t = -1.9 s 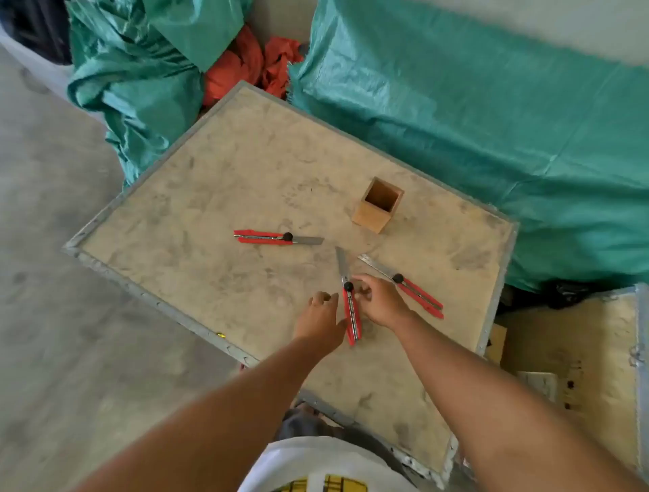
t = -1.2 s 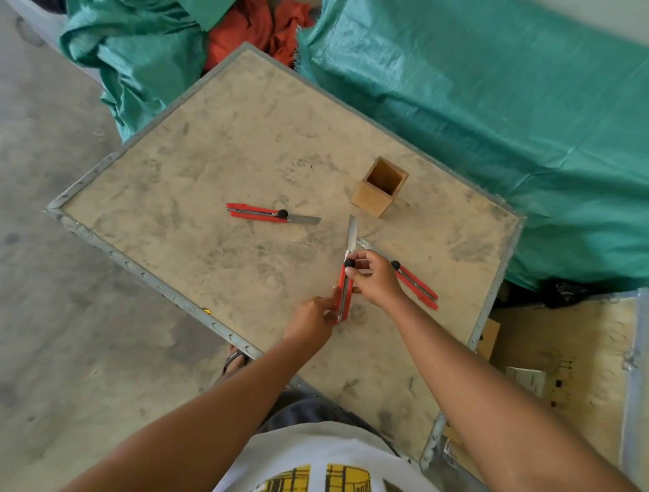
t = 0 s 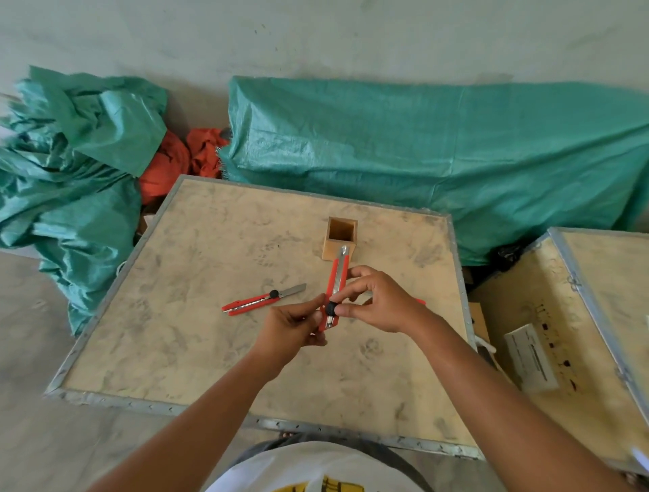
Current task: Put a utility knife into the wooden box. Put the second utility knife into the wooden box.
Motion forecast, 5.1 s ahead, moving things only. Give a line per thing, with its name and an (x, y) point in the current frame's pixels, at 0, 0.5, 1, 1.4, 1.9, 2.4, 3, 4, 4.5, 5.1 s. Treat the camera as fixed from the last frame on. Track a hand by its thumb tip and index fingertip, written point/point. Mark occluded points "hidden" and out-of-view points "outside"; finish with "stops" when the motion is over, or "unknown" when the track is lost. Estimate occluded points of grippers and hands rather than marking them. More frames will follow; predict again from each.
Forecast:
red utility knife: (337, 287) (332, 278) (347, 257) (362, 216) (358, 217) (348, 227) stops
red utility knife: (258, 301) (258, 301) (258, 301) (258, 301) (258, 301) (258, 301) (259, 293) (270, 262) (301, 239) (367, 228)
left hand: (320, 316)/(328, 298) (316, 310)/(324, 291) (334, 287)/(340, 269) (340, 237)/(344, 224) (342, 242)/(335, 222) (338, 240)/(324, 220) (252, 295)/(248, 281) (260, 300)/(262, 276) (299, 279)/(298, 254) (368, 266)/(363, 236)
right hand: (334, 309)/(329, 296) (325, 302)/(323, 290) (342, 275)/(346, 270) (367, 218)/(364, 205) (362, 217)/(361, 208) (358, 229)/(355, 217) (282, 289)/(284, 280) (284, 246)/(283, 237) (308, 264)/(302, 253) (368, 252)/(364, 239)

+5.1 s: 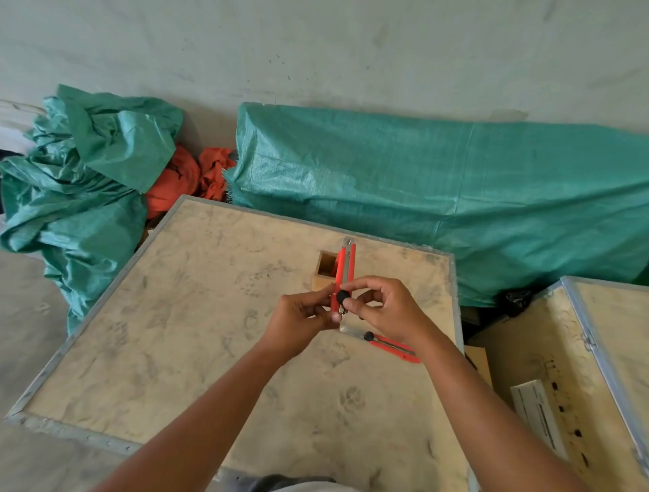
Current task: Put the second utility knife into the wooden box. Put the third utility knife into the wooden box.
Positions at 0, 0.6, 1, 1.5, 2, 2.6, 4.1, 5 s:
red utility knife: (344, 277) (347, 266) (346, 240) (331, 254) (327, 259) stops
red utility knife: (385, 345) (385, 345) (385, 345) (385, 345) (385, 345) (381, 341) (327, 318) (279, 330)
left hand: (342, 318)/(340, 285) (342, 304)/(343, 272) (331, 275)/(326, 254) (325, 275)/(326, 256) (326, 275)/(317, 256) (353, 324)/(356, 312) (314, 382)/(308, 342) (266, 386)/(269, 349)
right hand: (344, 302)/(341, 287) (345, 273)/(347, 275) (350, 246)/(349, 235) (336, 261)/(330, 253) (349, 262)/(344, 254) (380, 335)/(372, 329) (334, 303)/(336, 285) (281, 356)/(272, 337)

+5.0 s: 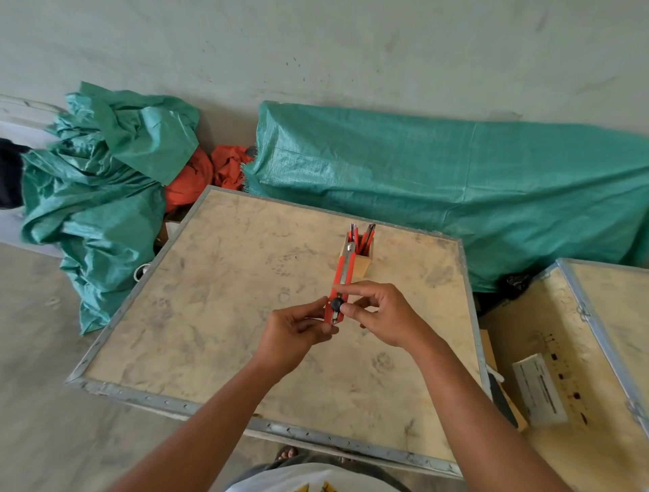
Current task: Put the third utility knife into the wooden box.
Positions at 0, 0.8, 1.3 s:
red utility knife: (342, 281) (368, 272) (381, 250)
left hand: (329, 331)/(328, 302) (355, 320)/(354, 292) (365, 290)/(366, 267)
right hand: (342, 306)/(333, 290) (360, 299)/(362, 287) (384, 260)/(382, 247)

